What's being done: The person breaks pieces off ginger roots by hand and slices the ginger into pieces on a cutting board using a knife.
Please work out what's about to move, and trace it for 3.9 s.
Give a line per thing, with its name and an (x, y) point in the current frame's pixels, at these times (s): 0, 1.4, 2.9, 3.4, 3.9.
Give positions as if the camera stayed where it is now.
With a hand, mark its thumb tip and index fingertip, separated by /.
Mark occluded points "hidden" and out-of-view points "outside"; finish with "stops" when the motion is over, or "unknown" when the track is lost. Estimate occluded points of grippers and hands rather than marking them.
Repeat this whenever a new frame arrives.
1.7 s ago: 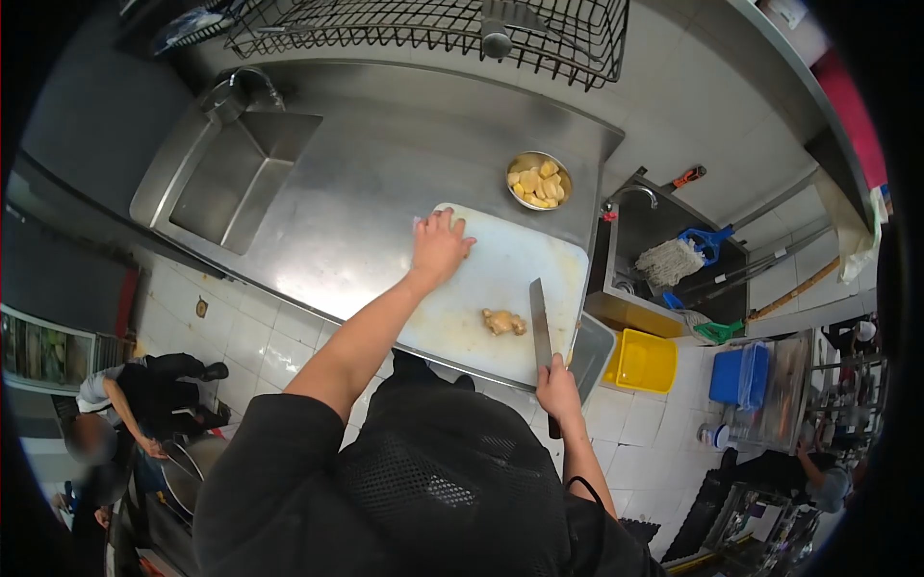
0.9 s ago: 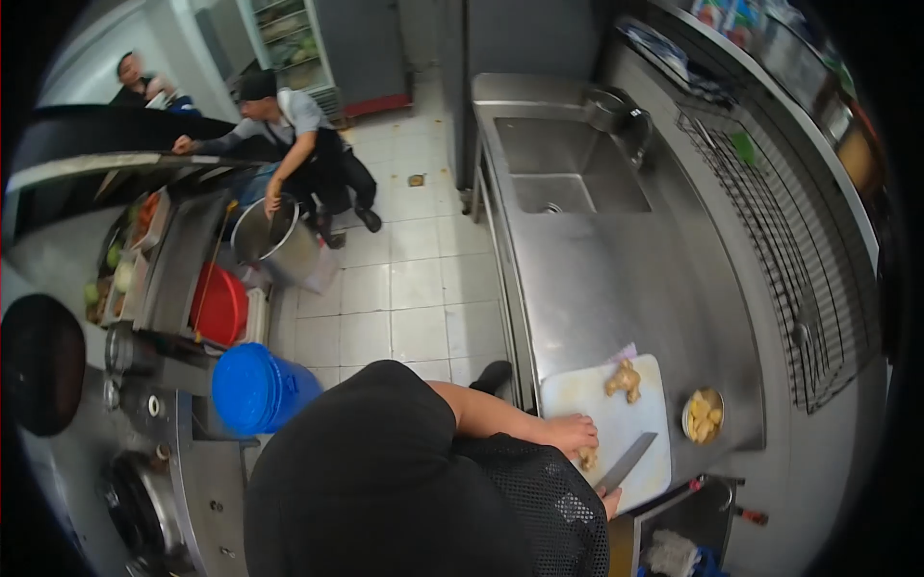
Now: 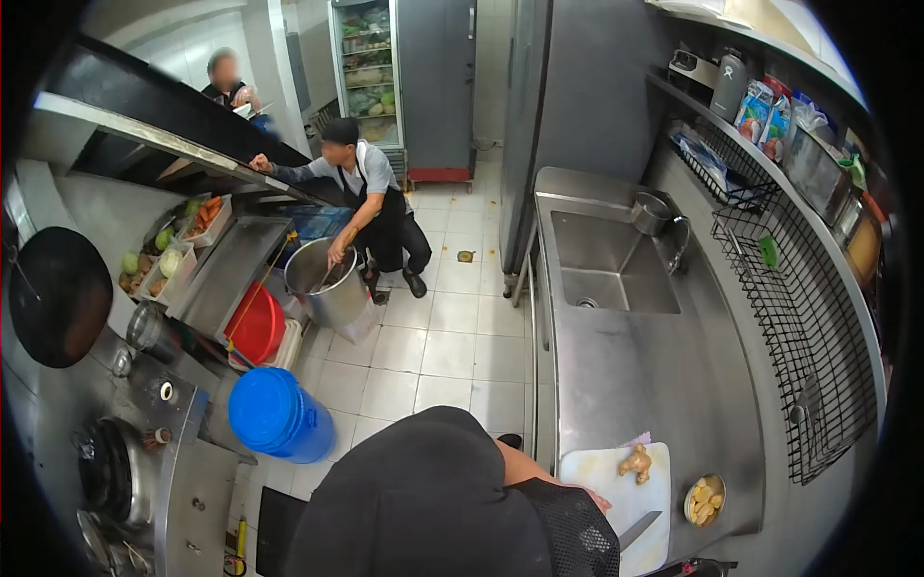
kitchen knife: (637, 531) (631, 535) (632, 540) (616, 555) outside
right hand: (600, 556)/(608, 557) (595, 558)/(598, 560) (596, 558)/(606, 558) (578, 571)/(587, 571) outside

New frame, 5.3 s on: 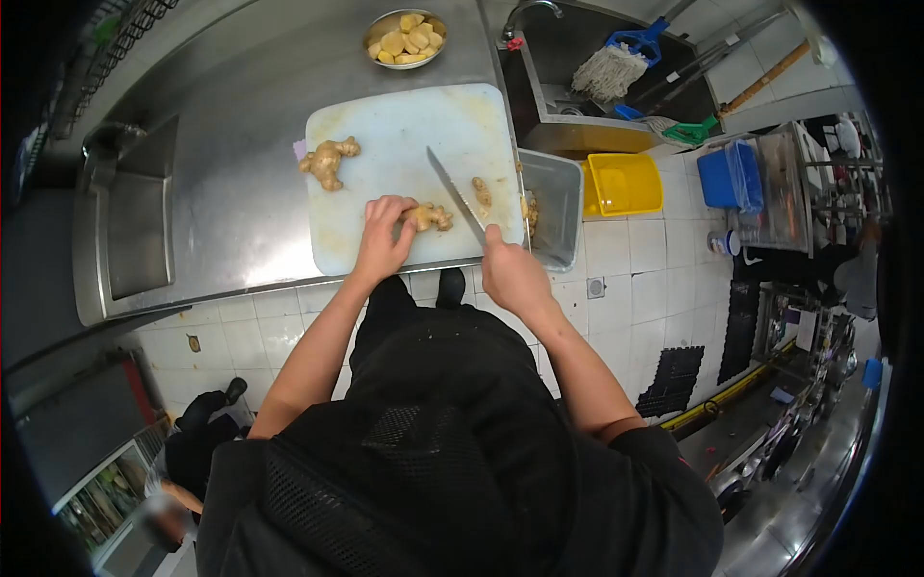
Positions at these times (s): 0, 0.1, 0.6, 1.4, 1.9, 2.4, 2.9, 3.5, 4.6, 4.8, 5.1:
kitchen knife: (461, 201) (447, 208) (445, 230) (443, 168) (457, 199) (456, 200) (441, 215) (424, 192) (436, 214) (441, 224) (430, 198)
left hand: (410, 218)/(411, 205) (411, 217)/(413, 204) (413, 218)/(416, 203) (420, 220)/(414, 196) (419, 224)/(416, 186) (420, 227)/(410, 197) (419, 223)/(418, 201) (420, 226)/(421, 204) (425, 223)/(418, 205) (428, 222)/(420, 205) (421, 229)/(414, 211)
right hand: (493, 256)/(496, 240) (485, 264)/(486, 247) (488, 292)/(485, 272) (473, 222)/(476, 206) (481, 246)/(489, 241) (482, 254)/(488, 244) (479, 269)/(483, 254) (454, 241)/(459, 226) (469, 270)/(472, 256) (472, 282)/(476, 267) (451, 244)/(455, 228)

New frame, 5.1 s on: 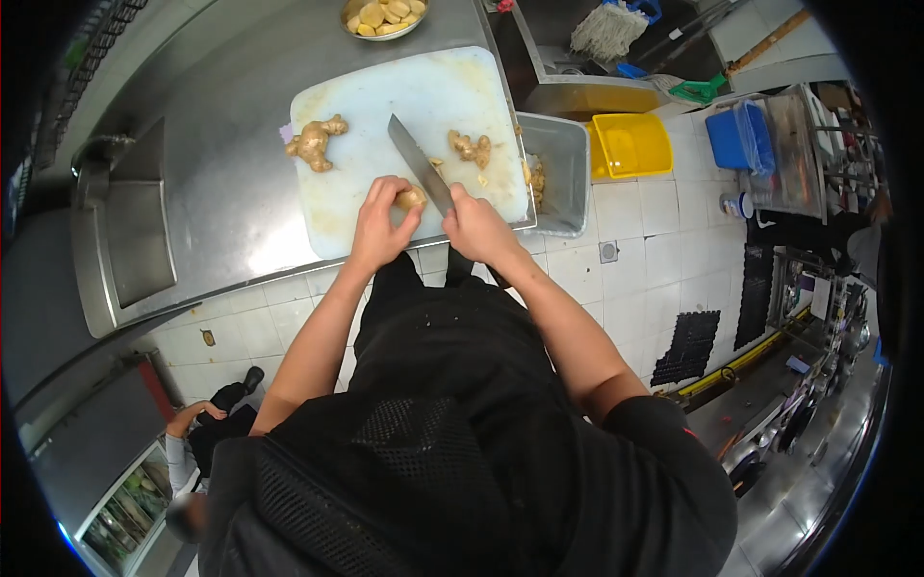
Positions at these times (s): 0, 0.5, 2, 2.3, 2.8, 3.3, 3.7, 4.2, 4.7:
kitchen knife: (424, 170) (429, 182) (437, 204) (435, 190) (429, 218) (425, 192) (421, 203) (423, 180) (418, 217)
left hand: (417, 203)/(408, 185) (413, 215)/(404, 194) (414, 213)/(408, 193) (416, 213)/(409, 195) (416, 214)/(405, 192) (421, 210)/(411, 191) (419, 210)/(409, 191) (415, 218)/(405, 199) (410, 226)/(401, 207)
right hand: (450, 216)/(454, 199) (468, 232)/(470, 214) (485, 253)/(484, 238) (462, 229)/(461, 217) (473, 276)/(476, 250) (459, 239)/(461, 226) (466, 257)/(467, 242) (463, 234)/(464, 222) (465, 270)/(465, 255)

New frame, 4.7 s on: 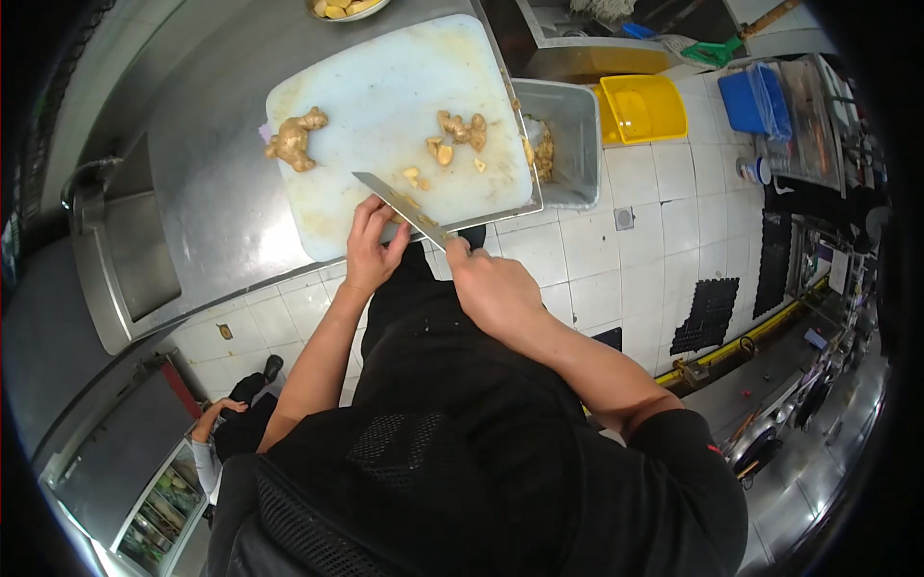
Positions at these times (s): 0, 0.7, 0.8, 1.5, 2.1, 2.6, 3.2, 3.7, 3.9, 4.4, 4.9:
kitchen knife: (410, 213) (392, 186) (397, 177) (429, 177) (427, 187) (423, 210) (417, 193) (420, 184) (424, 183) (423, 205) (416, 183)
small ginger root: (402, 209) (401, 213) (400, 209) (407, 208) (413, 199) stops
left hand: (404, 220)/(393, 201) (405, 218)/(393, 201) (403, 219)/(392, 201) (410, 218)/(387, 187) (414, 209)/(403, 186) (414, 213)/(407, 190) (415, 210)/(406, 187) (416, 210)/(408, 185) (415, 211)/(408, 187) (420, 210)/(409, 187) (423, 208)/(411, 185)
right hand: (466, 267)/(465, 251) (444, 238)/(446, 223) (446, 230)/(449, 217) (470, 234)/(473, 221) (475, 243)/(478, 226) (481, 270)/(482, 244) (484, 247)/(483, 233) (480, 238)/(480, 224) (469, 237)/(469, 224) (480, 266)/(484, 252) (467, 243)/(470, 231)

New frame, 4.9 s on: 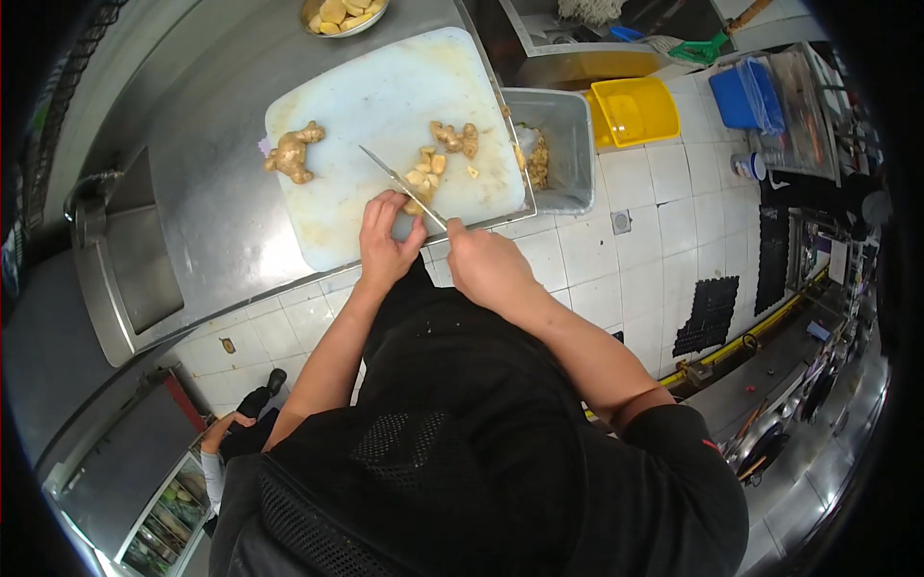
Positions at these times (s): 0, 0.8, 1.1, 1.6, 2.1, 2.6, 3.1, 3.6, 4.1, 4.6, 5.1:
kitchen knife: (410, 192) (413, 190) (417, 169) (403, 209) (417, 183) (415, 177) (552, 154) (551, 140) (637, 255) (544, 223) (368, 105)
small ginger root: (411, 208) (413, 205) (409, 212) (404, 221) (351, 175) outside hidden hidden hidden hidden hidden
large knobby ginger root: (292, 151) (292, 151) (292, 151) (292, 151) (292, 151) (292, 151) (292, 151) (292, 151) (292, 151) (301, 140) (388, 201)
left hand: (418, 216)/(405, 194) (418, 213)/(406, 191) (410, 223)/(400, 201) (406, 226)/(399, 206) (355, 176)/(341, 160) outside (302, 89)/(297, 78) (536, 235)/(575, 193) (551, 193)/(594, 151) (314, 140)/(312, 122) (400, 219)/(381, 196)
right hand: (462, 249)/(464, 236) (457, 242)/(461, 230) (461, 216)/(465, 208) (464, 247)/(464, 239) (458, 229)/(463, 219) (436, 222)/(446, 218) (545, 194)/(552, 197) (582, 201)/(596, 185) (634, 301)/(653, 283) (547, 194)/(560, 191) (400, 119)/(395, 100)

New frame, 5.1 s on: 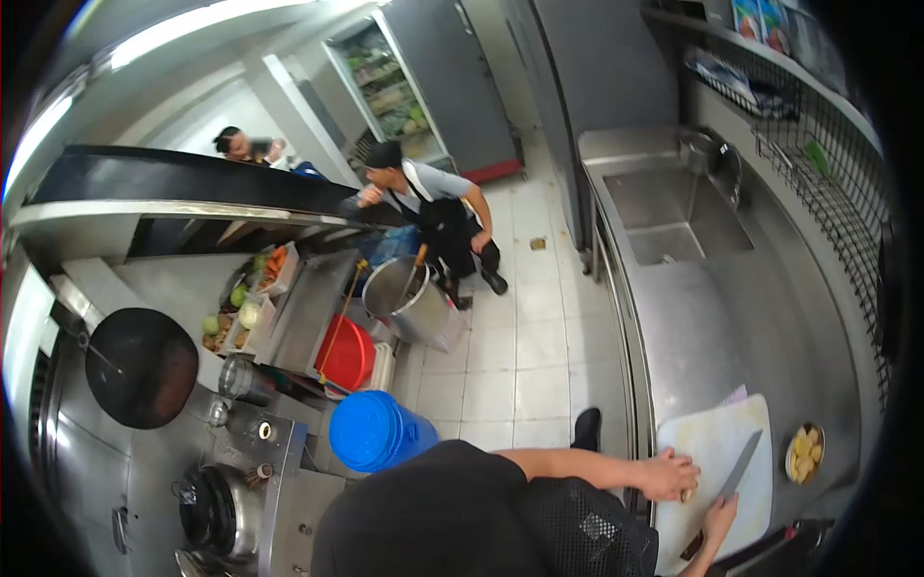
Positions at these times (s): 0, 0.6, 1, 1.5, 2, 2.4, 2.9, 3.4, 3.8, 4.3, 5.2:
left hand: (671, 495)/(689, 483) (660, 498)/(690, 480) (649, 502)/(689, 479) (642, 503)/(685, 483) (638, 506)/(685, 483) (639, 506)/(686, 484) (641, 508)/(685, 484) (642, 509)/(686, 484) (643, 509)/(686, 484) (652, 507)/(687, 485) (667, 492)/(690, 473)
right hand: (723, 493)/(734, 488) (713, 501)/(722, 499) (712, 503)/(720, 501) (711, 503)/(721, 501) (710, 505)/(720, 502) (711, 506)/(722, 503) (710, 506)/(721, 503) (711, 506)/(722, 504) (711, 507)/(722, 504) (712, 512)/(717, 509) (713, 507)/(725, 503)

